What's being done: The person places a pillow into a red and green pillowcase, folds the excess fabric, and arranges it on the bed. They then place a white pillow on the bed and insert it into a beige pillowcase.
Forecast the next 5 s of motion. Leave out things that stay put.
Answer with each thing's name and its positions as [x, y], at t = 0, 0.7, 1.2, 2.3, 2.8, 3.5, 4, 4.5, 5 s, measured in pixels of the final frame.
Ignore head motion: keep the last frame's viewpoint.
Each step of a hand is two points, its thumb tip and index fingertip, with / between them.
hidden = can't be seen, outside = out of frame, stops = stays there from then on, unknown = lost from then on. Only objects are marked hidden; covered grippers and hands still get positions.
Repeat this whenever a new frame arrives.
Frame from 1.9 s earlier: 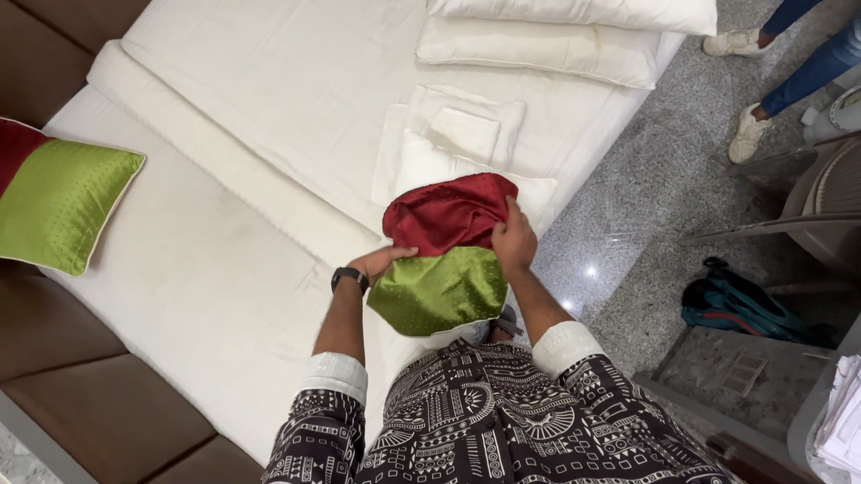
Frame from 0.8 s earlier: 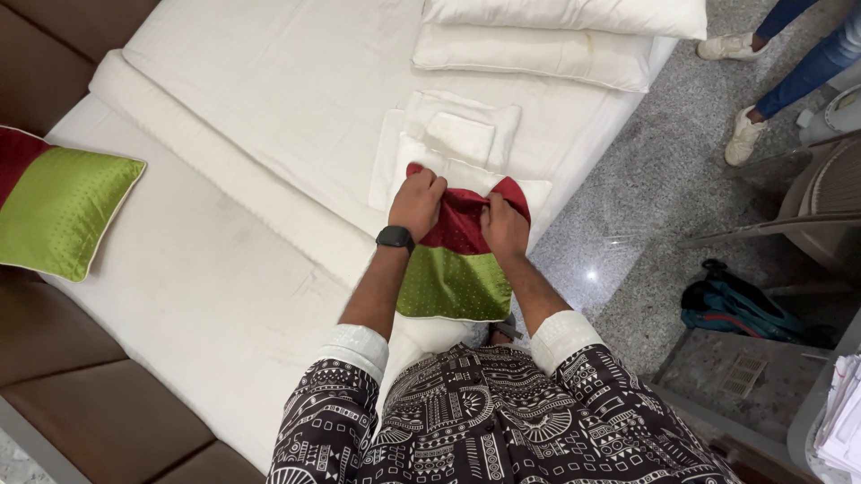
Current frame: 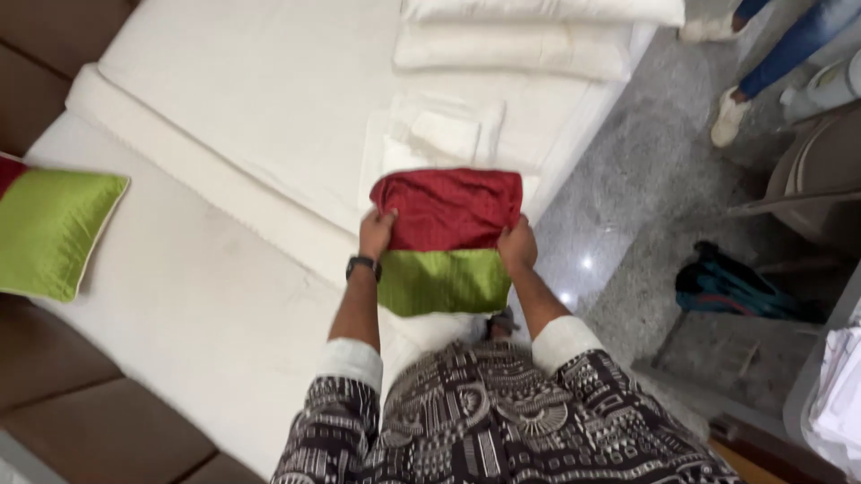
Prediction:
red and green cushion cover: [445, 243] [440, 239] [445, 246] [450, 238] [452, 233] [449, 236] [454, 222] [444, 218] [441, 231]
left hand: [402, 214]/[395, 214] [367, 175]/[359, 165] [397, 236]/[369, 226] [396, 251]/[384, 237] [442, 253]/[436, 237] [428, 266]/[418, 254] [438, 279]/[424, 245] [439, 279]/[399, 260] [442, 290]/[404, 287]
right hand: [504, 230]/[518, 222] [512, 234]/[524, 222] [502, 228]/[527, 210] [500, 235]/[512, 206] [479, 255]/[476, 241] [485, 217]/[488, 189] [490, 203]/[483, 164] [475, 189]/[459, 162] [456, 244]/[435, 220]

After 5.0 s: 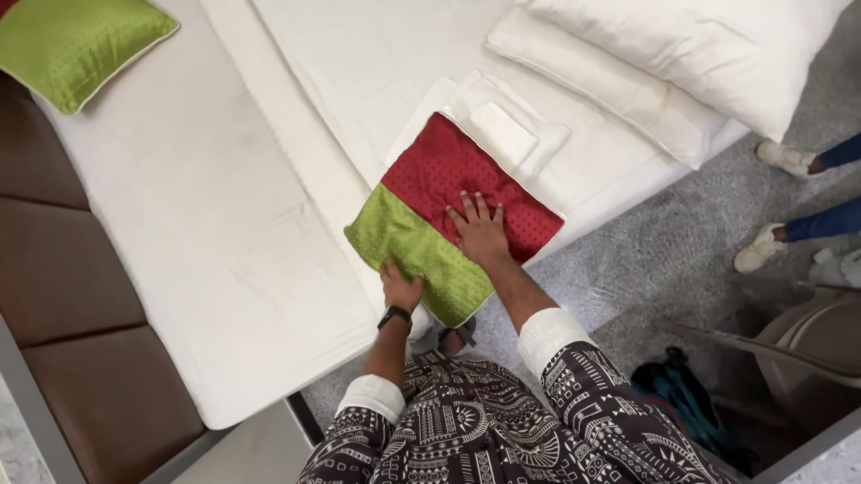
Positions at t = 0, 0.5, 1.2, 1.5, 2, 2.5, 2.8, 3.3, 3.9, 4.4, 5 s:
red and green cushion cover: [449, 219] [460, 227] [453, 254] [446, 262] [401, 293] [391, 293] [389, 295] [377, 299] [376, 293] [380, 295] [354, 285]
left hand: [424, 275]/[389, 255] [442, 270]/[414, 237] [436, 289]/[406, 303] [421, 305]/[408, 307] [371, 332]/[358, 332] [337, 334]/[329, 335] [340, 334]/[313, 328] [358, 330]/[323, 317] [347, 321]/[326, 312] [358, 323]/[312, 325] [278, 328]/[264, 310]
right hand: [458, 238]/[449, 207] [469, 241]/[459, 206] [472, 261]/[460, 227] [462, 265]/[451, 230] [419, 308]/[400, 277] [405, 291]/[395, 268] [420, 261]/[424, 228] [408, 282]/[395, 256] [417, 261]/[409, 235] [422, 255]/[413, 243] [406, 208]/[389, 193]

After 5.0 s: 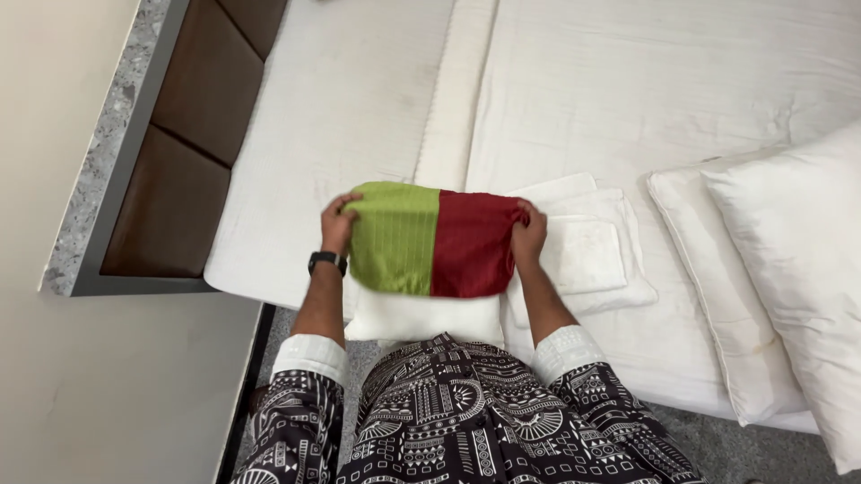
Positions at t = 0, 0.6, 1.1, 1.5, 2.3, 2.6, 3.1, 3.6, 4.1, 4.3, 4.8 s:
red and green cushion cover: [435, 241] [429, 242] [429, 254] [432, 255] [432, 244] [432, 242] [430, 246] [423, 251] [419, 259] [421, 260] [431, 264]
left hand: [358, 218]/[360, 197] [342, 261]/[348, 254] [349, 269]/[344, 266] [344, 266]/[346, 268] [429, 290]/[431, 254] [430, 273]/[437, 252] [429, 275]/[434, 290] [394, 266]/[389, 272] [395, 264]/[386, 267] [405, 277]/[400, 277] [418, 256]/[412, 254]
right hand: [519, 225]/[518, 204] [511, 265]/[505, 267] [510, 274]/[520, 266] [495, 269]/[515, 257] [454, 299]/[447, 260] [456, 273]/[447, 258] [461, 282]/[461, 266] [437, 301]/[435, 293] [432, 260]/[436, 253] [463, 258]/[473, 237] [475, 294]/[481, 286]

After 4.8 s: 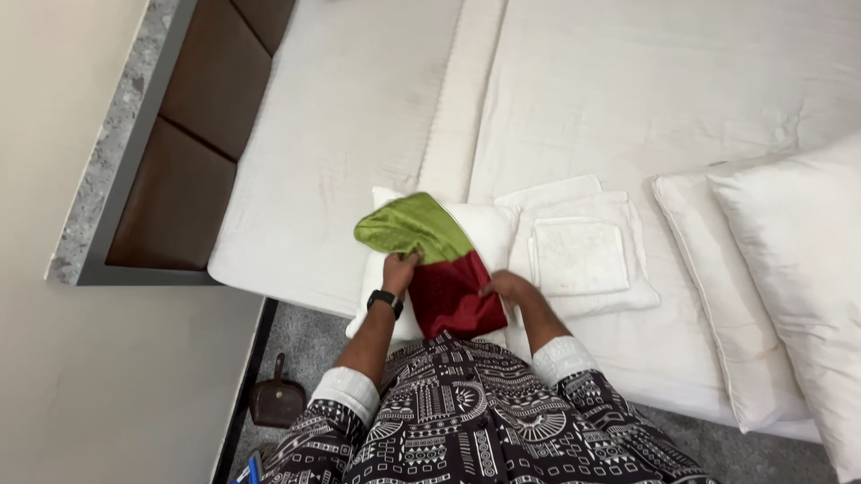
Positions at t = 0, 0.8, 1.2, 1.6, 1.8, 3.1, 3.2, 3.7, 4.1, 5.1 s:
red and green cushion cover: [436, 263] [440, 255] [432, 269] [430, 268] [430, 266] [438, 264] [442, 251] [438, 216] [441, 249] [437, 255]
left hand: [423, 255]/[417, 252] [408, 253]/[406, 248] [390, 276]/[396, 273] [398, 278]/[398, 275] [396, 273]/[397, 270] [408, 280]/[405, 259] [408, 258]/[407, 237] [408, 254]/[408, 249] [408, 268]/[384, 252] [400, 274]/[386, 259]
right hand: [479, 294]/[485, 286] [485, 238]/[486, 237] [470, 245]/[467, 244] [465, 247]/[462, 249] [468, 241]/[461, 249] [480, 270]/[466, 246] [481, 251]/[470, 228] [483, 252]/[483, 249] [476, 260]/[482, 263] [472, 257]/[463, 244]

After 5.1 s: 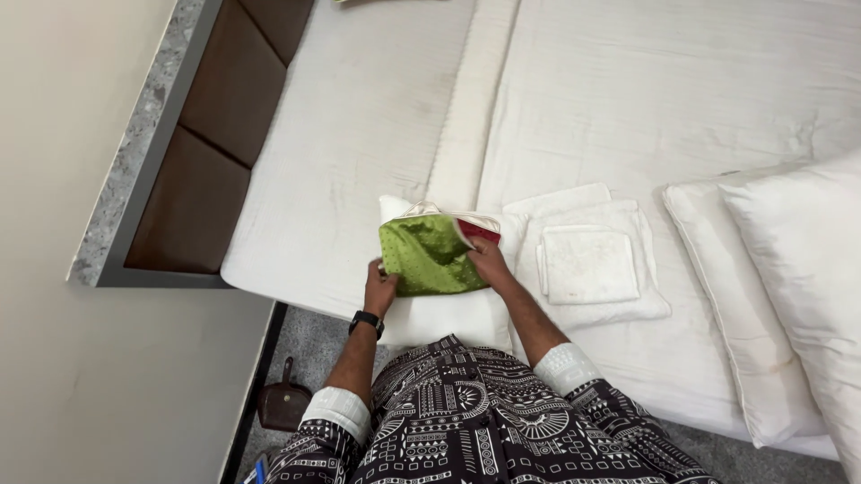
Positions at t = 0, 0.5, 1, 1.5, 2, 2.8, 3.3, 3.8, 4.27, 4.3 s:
red and green cushion cover: [435, 254] [442, 260] [442, 263] [444, 270] [449, 269] [457, 264] [458, 263] [457, 252] [458, 258] [457, 260]
left hand: [398, 274]/[384, 260] [412, 226]/[404, 205] [427, 230]/[429, 220] [436, 245]/[441, 245] [433, 249]/[432, 247] [435, 277]/[433, 273] [425, 261]/[422, 263] [425, 254]/[414, 244] [422, 262]/[422, 265] [422, 263]/[421, 266]
right hand: [470, 256]/[460, 243] [455, 293]/[447, 285] [467, 276]/[462, 263] [459, 259]/[465, 236] [463, 261]/[462, 251] [490, 249]/[498, 269] [484, 263]/[488, 268] [483, 267]/[487, 254] [486, 265]/[494, 274] [485, 267]/[494, 277]

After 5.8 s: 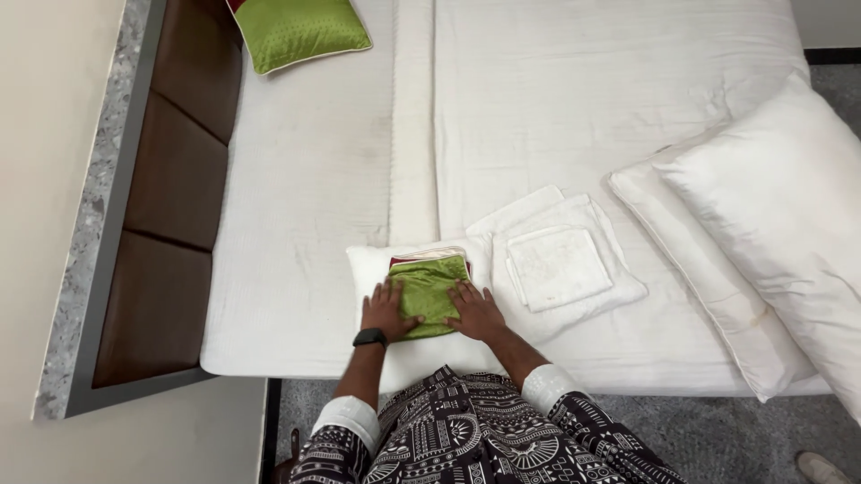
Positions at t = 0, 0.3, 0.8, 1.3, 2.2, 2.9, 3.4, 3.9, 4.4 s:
red and green cushion cover: [430, 292] [428, 286] [426, 281] [383, 276] [534, 226] [502, 261] stops
small white square cushion: [424, 311] [424, 311] [424, 311] [424, 311] [424, 311] [377, 301] [390, 296] [378, 285] [377, 260]
left hand: [423, 321]/[401, 280] [411, 302]/[388, 282] [412, 300]/[410, 298] [399, 279]/[400, 282] [448, 303]/[436, 294] [394, 334]/[367, 317] [388, 330]/[357, 328] [360, 319]/[343, 334] [407, 332]/[385, 323]
right hand: [442, 319]/[448, 289] [434, 333]/[431, 297] [447, 313]/[424, 295] [447, 317]/[419, 304] [517, 316]/[511, 285] [453, 331]/[459, 314] [425, 313]/[451, 285] [439, 284]/[451, 260] [440, 307]/[456, 282]

